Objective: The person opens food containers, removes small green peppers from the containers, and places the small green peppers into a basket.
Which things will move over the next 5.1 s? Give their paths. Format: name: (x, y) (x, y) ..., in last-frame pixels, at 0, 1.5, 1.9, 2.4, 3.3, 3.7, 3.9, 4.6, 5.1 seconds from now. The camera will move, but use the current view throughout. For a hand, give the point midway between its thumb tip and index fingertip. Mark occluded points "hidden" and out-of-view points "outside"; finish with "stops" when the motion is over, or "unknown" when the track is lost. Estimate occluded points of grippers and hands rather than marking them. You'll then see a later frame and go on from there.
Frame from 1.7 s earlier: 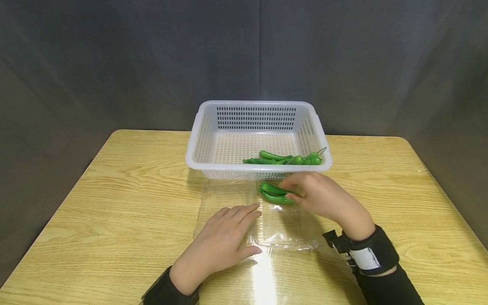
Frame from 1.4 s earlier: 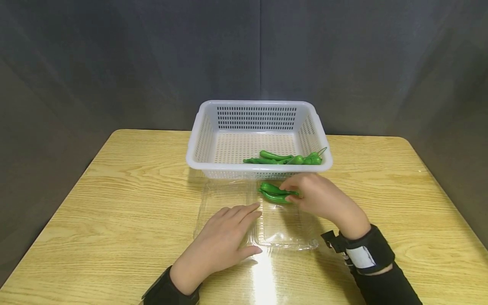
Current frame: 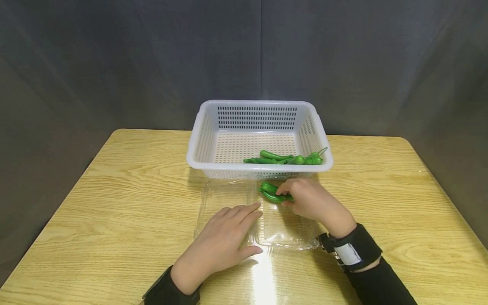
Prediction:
small curved green pepper: (277, 199) (277, 201) (277, 202) (277, 202) (278, 198) (278, 199) (278, 200) (282, 194) (280, 184)
right hand: (281, 197) (281, 199) (281, 199) (281, 199) (285, 193) (286, 193) (286, 194) (290, 189) (287, 181)

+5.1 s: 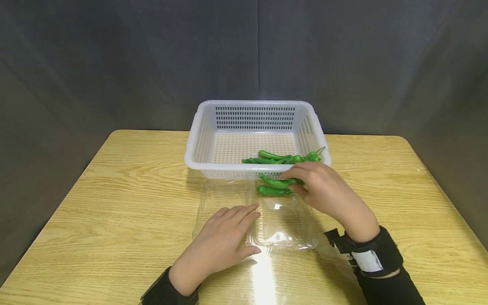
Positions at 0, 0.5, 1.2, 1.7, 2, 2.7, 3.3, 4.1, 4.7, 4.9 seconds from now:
small curved green pepper: (278, 184) (275, 174) (278, 163) (282, 159) (283, 158) (285, 159) (285, 159) (269, 156) stops
right hand: (285, 181) (286, 173) (289, 165) (292, 162) (294, 161) (295, 160) (295, 161) (293, 162) (286, 168) (285, 170)

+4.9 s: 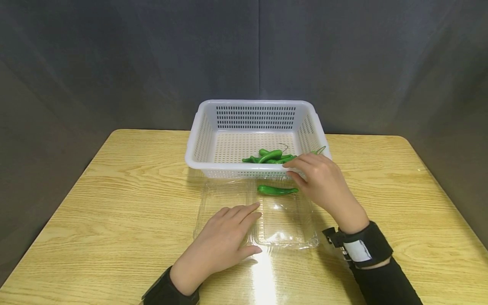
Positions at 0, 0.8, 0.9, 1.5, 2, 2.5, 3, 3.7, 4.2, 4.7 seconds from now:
right hand: (285, 170) (277, 178) (276, 179) (273, 184) (272, 189) (273, 190) (273, 192) stops

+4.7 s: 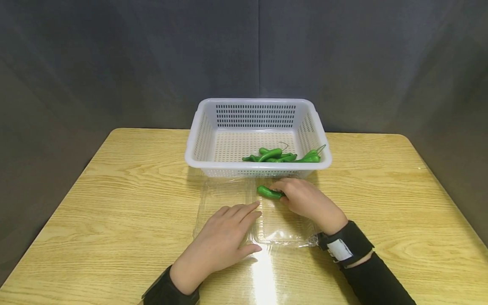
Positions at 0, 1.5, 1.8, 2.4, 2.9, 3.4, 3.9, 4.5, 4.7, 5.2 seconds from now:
small plump green pepper: (274, 195) (278, 188) (278, 189) (278, 190) (279, 190) (280, 189) (279, 186) (278, 181) (277, 178) (276, 172)
right hand: (275, 192) (282, 187) (283, 187) (283, 187) (286, 186) (288, 186) (289, 183) (289, 178) (287, 176) (287, 171)

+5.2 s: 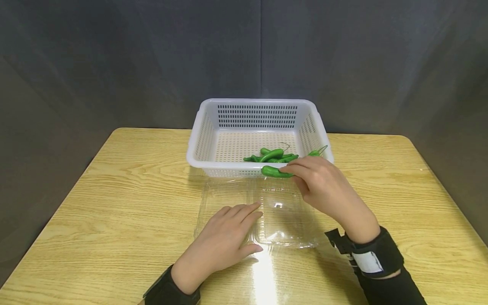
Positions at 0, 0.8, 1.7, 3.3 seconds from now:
small plump green pepper: (278, 173) (282, 164) (288, 159) (288, 160)
right hand: (288, 172) (291, 165) (297, 161) (296, 162)

